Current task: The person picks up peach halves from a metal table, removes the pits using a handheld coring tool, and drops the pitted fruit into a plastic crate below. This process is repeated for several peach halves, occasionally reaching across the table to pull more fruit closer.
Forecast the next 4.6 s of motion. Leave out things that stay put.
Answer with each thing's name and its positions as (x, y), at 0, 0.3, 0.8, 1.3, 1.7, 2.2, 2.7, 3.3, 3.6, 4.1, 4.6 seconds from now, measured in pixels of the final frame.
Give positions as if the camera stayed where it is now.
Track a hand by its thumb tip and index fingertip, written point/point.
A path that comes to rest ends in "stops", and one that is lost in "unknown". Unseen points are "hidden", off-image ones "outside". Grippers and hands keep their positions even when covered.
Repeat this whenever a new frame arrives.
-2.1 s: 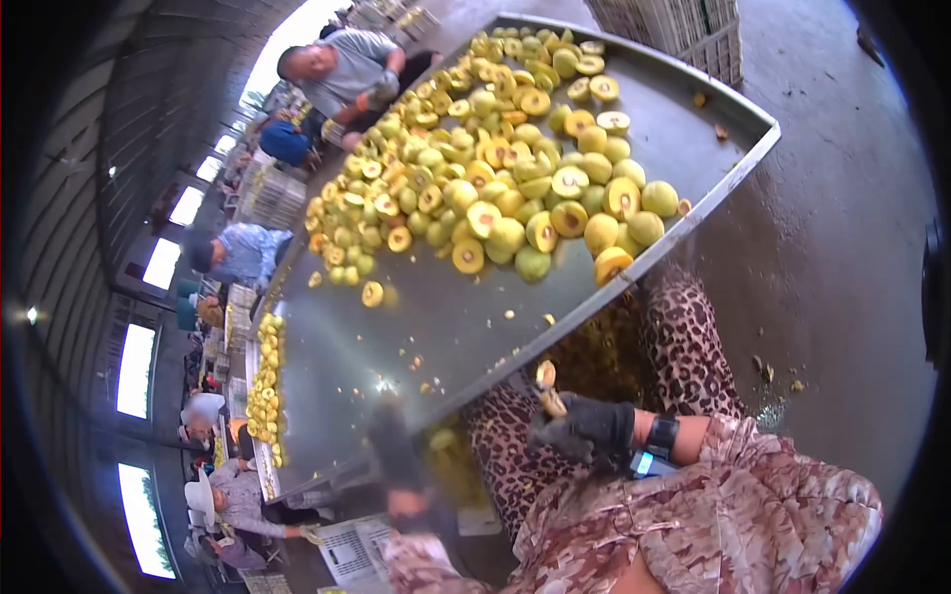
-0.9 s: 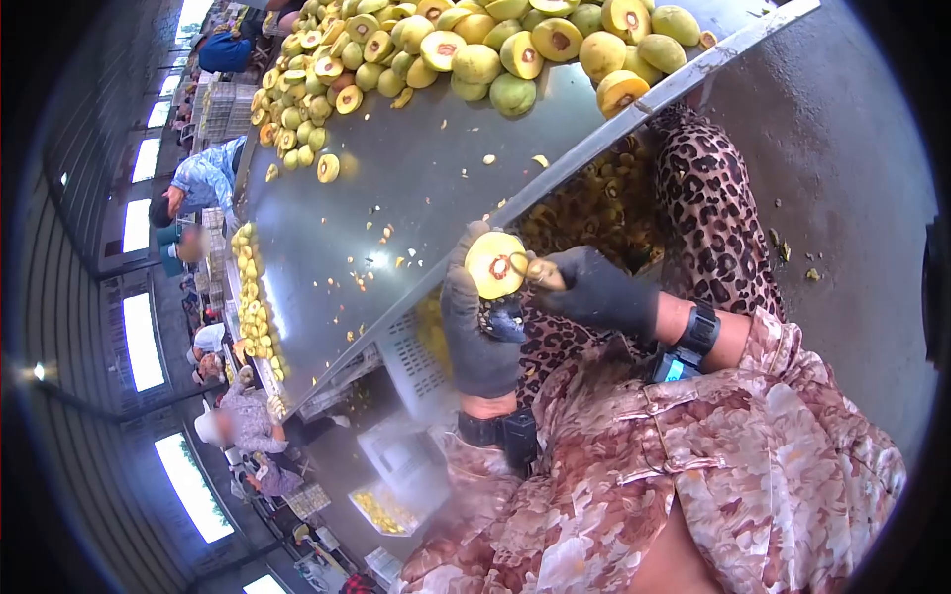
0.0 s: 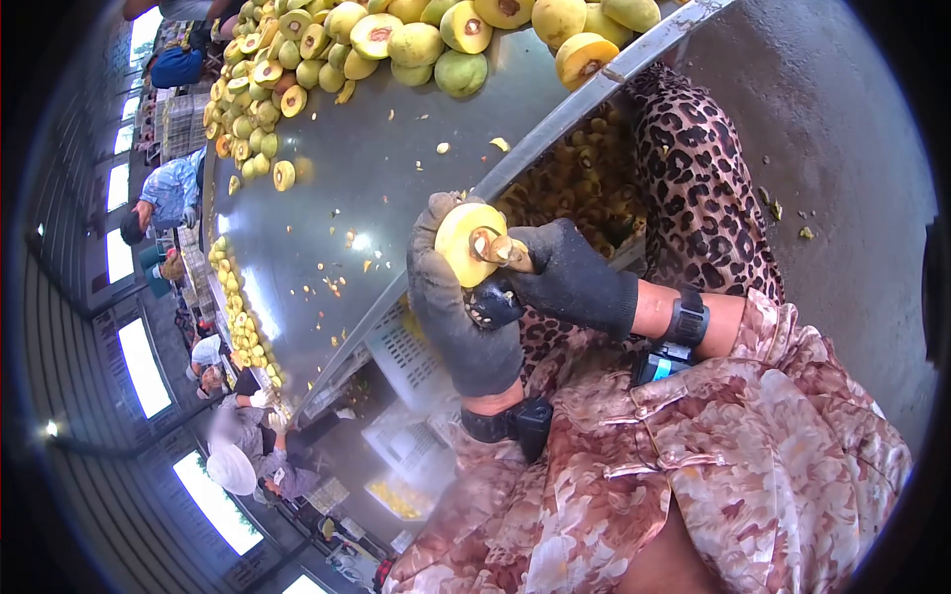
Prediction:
wooden-handled coring tool: (507, 251) (516, 240) (547, 253) (567, 273) (519, 301) (488, 104) hidden hidden hidden hidden hidden
yellow peach half: (470, 244) (484, 231) (525, 239) (555, 281) (395, 356) hidden hidden hidden hidden hidden hidden
heap of peach halves: (483, 27) (483, 27) (483, 27) (483, 27) (483, 27) (483, 27) (483, 27) (379, 1) (383, 40) (349, 112) (419, 77)
left hand: (421, 264)/(447, 208) (439, 238)/(460, 191) (503, 219)/(526, 202) (511, 245)/(526, 244) (333, 362)/(376, 335) (320, 307)/(332, 292) (272, 213)/(280, 213) (290, 46)/(294, 35) (323, 37)/(329, 31) (305, 200)/(294, 177) (381, 263)/(343, 247)
right hand: (488, 284)/(485, 263) (491, 286)/(493, 256) (516, 287)/(505, 267) (567, 326)/(533, 305) (525, 321)/(510, 312) (507, 139)/(492, 120) outside outside outside outside outside

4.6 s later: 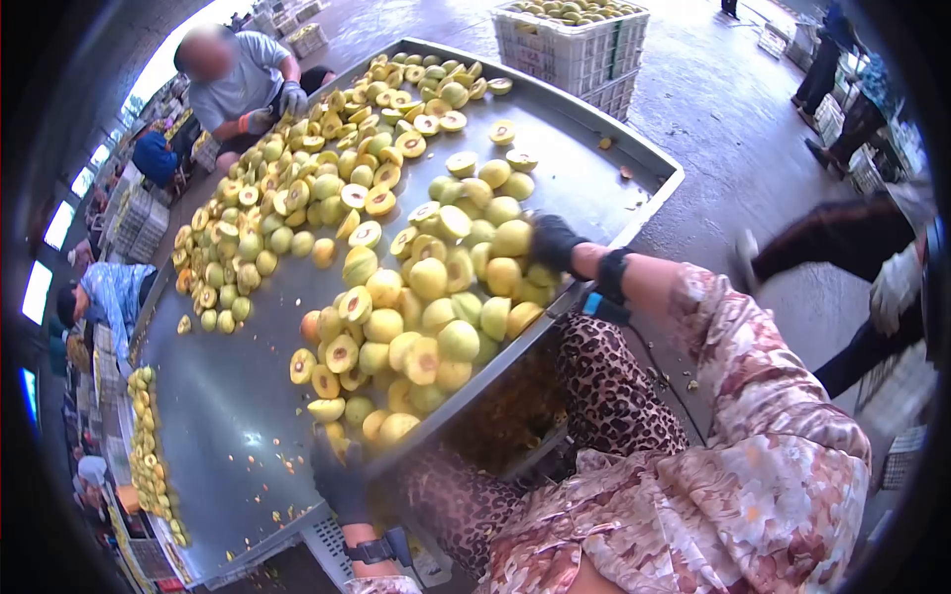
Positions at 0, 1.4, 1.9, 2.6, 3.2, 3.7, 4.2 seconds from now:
wooden-handled coring tool: hidden hidden hidden hidden (476, 453) (488, 461) (504, 459)
heap of peach halves: (423, 304) (394, 336) (406, 324) stops
yellow peach half: hidden hidden hidden (478, 398) (439, 469) (482, 464) (479, 441)
left hand: (354, 447)/(318, 427) (357, 447)/(324, 431) (338, 327)/(313, 309) (436, 380)/(414, 352) (412, 492)/(411, 440) (473, 480)/(473, 428) (440, 459)/(461, 418)
right hand: (520, 248)/(521, 226) (456, 260)/(457, 252) (481, 279)/(485, 262) (517, 412)/(500, 413) (485, 471)/(485, 462) (497, 462)/(482, 442) (498, 466)/(499, 453)

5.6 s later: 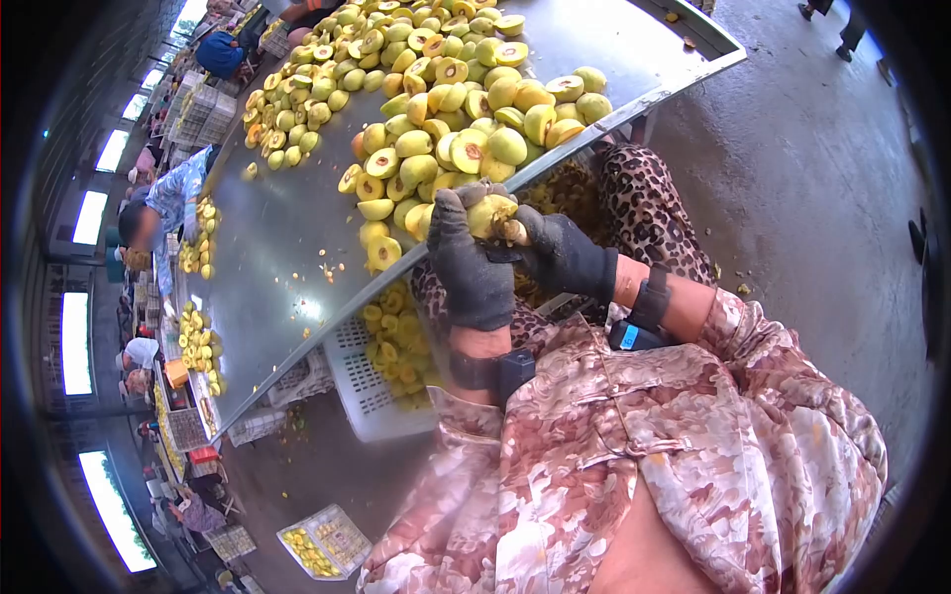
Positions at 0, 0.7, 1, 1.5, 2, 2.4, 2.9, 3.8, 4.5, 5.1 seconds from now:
wooden-handled coring tool: (511, 230) (516, 228) (530, 243) (550, 235) (525, 205) (524, 206) (517, 223) (530, 273) (524, 217) (514, 232)
yellow peach half: (490, 215) (509, 206) (519, 218) (564, 202) hidden hidden hidden hidden hidden hidden
yellow peach half: (423, 221) (423, 221) (423, 221) (423, 221) (423, 221) (429, 179) (479, 221) (461, 260) hidden hidden
pale peach half with red pit: (470, 150) (470, 150) (470, 150) (470, 150) (470, 150) (470, 150) (470, 150) (470, 150) (461, 141) (480, 200)
left hand: (435, 200)/(473, 195) (471, 189)/(502, 192) (479, 178)/(514, 198) (535, 153)/(568, 188) (406, 205)/(393, 184) (448, 165)/(432, 156) (460, 205)/(473, 185) (418, 233)/(456, 224) (470, 164)/(447, 127) (457, 204)/(457, 188)
right hand: (511, 248)/(498, 218) (505, 242)/(500, 226) (522, 263)/(519, 269) (532, 255)/(509, 229) (515, 218)/(518, 238) (519, 229)/(509, 224) (514, 242)/(505, 238) (526, 297)/(526, 301) (515, 242)/(519, 249) (506, 244)/(510, 249)

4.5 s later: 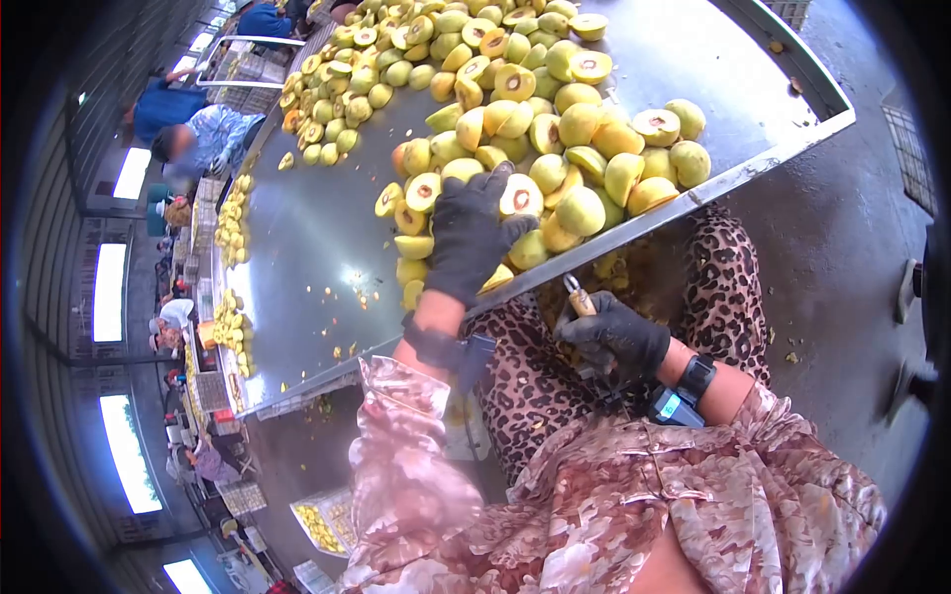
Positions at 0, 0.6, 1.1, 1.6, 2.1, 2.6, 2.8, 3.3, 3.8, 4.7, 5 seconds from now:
wooden-handled coring tool: (580, 301) (566, 318) (573, 304) (573, 306) (575, 305) (579, 302) (574, 302) (563, 316) (574, 314) (567, 329) (560, 327)
pale peach half with red pit: (519, 198) (537, 300) (572, 298) (565, 298) (573, 294) (570, 302) (565, 316) (513, 337) (531, 313) (517, 326) (541, 331)
left hand: (526, 224)/(504, 173) (508, 308)/(510, 269) (536, 294)/(552, 262) (527, 290)/(544, 258) (540, 287)/(552, 257) (546, 298)/(556, 269) (544, 308)/(554, 275) (482, 338)/(509, 318) (480, 314)/(525, 278) (459, 309)/(514, 283) (486, 312)/(541, 293)
right hand: (565, 330)/(569, 337) (555, 334)/(558, 335) (555, 326)/(547, 317) (554, 324)/(547, 310) (557, 322)/(551, 309) (555, 322)/(559, 310) (556, 319)/(555, 311) (566, 330)/(581, 315) (570, 333)/(573, 325) (553, 357)/(552, 335) (557, 356)/(546, 332)

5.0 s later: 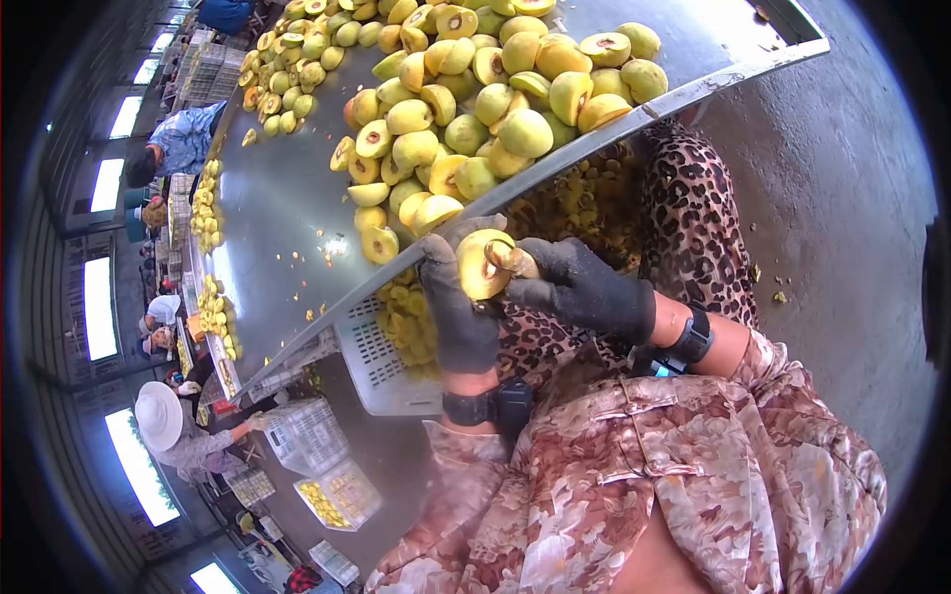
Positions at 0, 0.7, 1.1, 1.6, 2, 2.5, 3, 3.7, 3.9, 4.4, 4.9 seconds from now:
wooden-handled coring tool: (514, 260) (522, 267) (549, 259) (544, 254) (542, 250) (562, 269) hidden hidden hidden hidden hidden
pale peach half with red pit: (484, 263) (492, 260) (516, 238) (523, 320) (371, 324) (436, 373) (439, 360) (461, 356) (462, 356) (451, 347) hidden
left hand: (418, 245)/(488, 222) (438, 245)/(482, 220) (488, 228)/(503, 219) (494, 278)/(523, 294) (381, 327)/(362, 310) (410, 372)/(426, 358) (431, 354)/(429, 346) (458, 354)/(452, 347) (462, 354)/(455, 347) (450, 353)/(445, 342) (340, 299)/(330, 284)
right hand: (512, 294)/(499, 268) (514, 303)/(502, 288) (539, 291)/(529, 286) (574, 300)/(555, 281) (552, 273)/(540, 256) (571, 281)/(564, 264) (604, 196)/(606, 180) (571, 236)/(574, 222) (571, 186)/(576, 173) (587, 177)/(594, 165) (569, 220)/(573, 205)

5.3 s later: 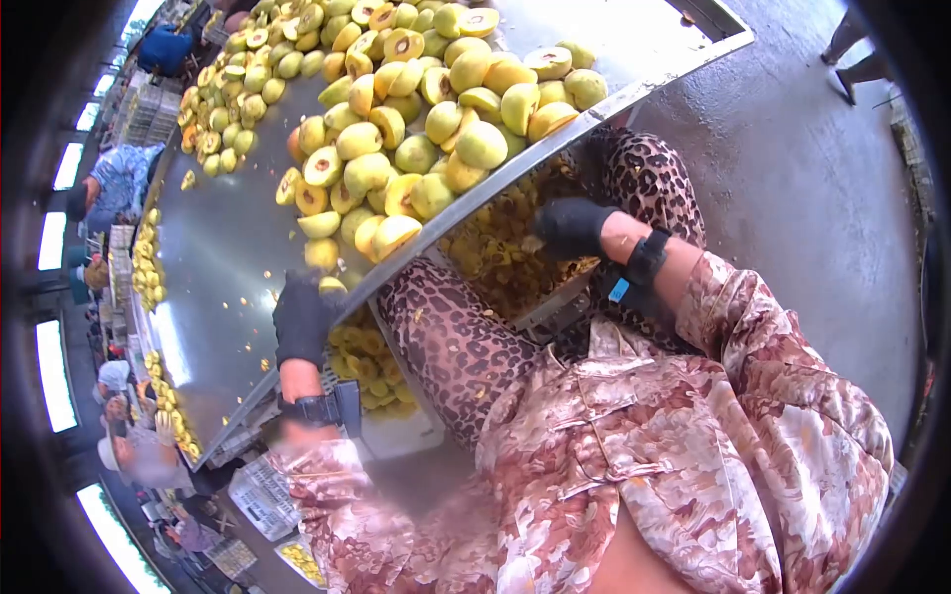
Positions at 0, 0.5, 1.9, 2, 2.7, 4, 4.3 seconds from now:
wooden-handled coring tool: (532, 242) (486, 275) (468, 255) (466, 261) (480, 260) (488, 253) (489, 242)
yellow peach half: (331, 288) (317, 257) (454, 233) (456, 236) (498, 232) hidden hidden
yellow peach half: (395, 236) (395, 236) (395, 236) (395, 236) (395, 236) (395, 236) (336, 242)
left hand: (327, 296)/(316, 269) (310, 249)/(318, 226) (398, 228)/(442, 200) (388, 227)/(443, 212) (449, 202)/(492, 223) (369, 270)/(366, 263) (324, 233)/(345, 231)
right hand: (552, 252)/(546, 242) (490, 302)/(491, 293) (452, 285)/(442, 271) (447, 290)/(437, 273) (460, 287)/(435, 272) (472, 296)/(485, 306) (467, 282)/(472, 290)

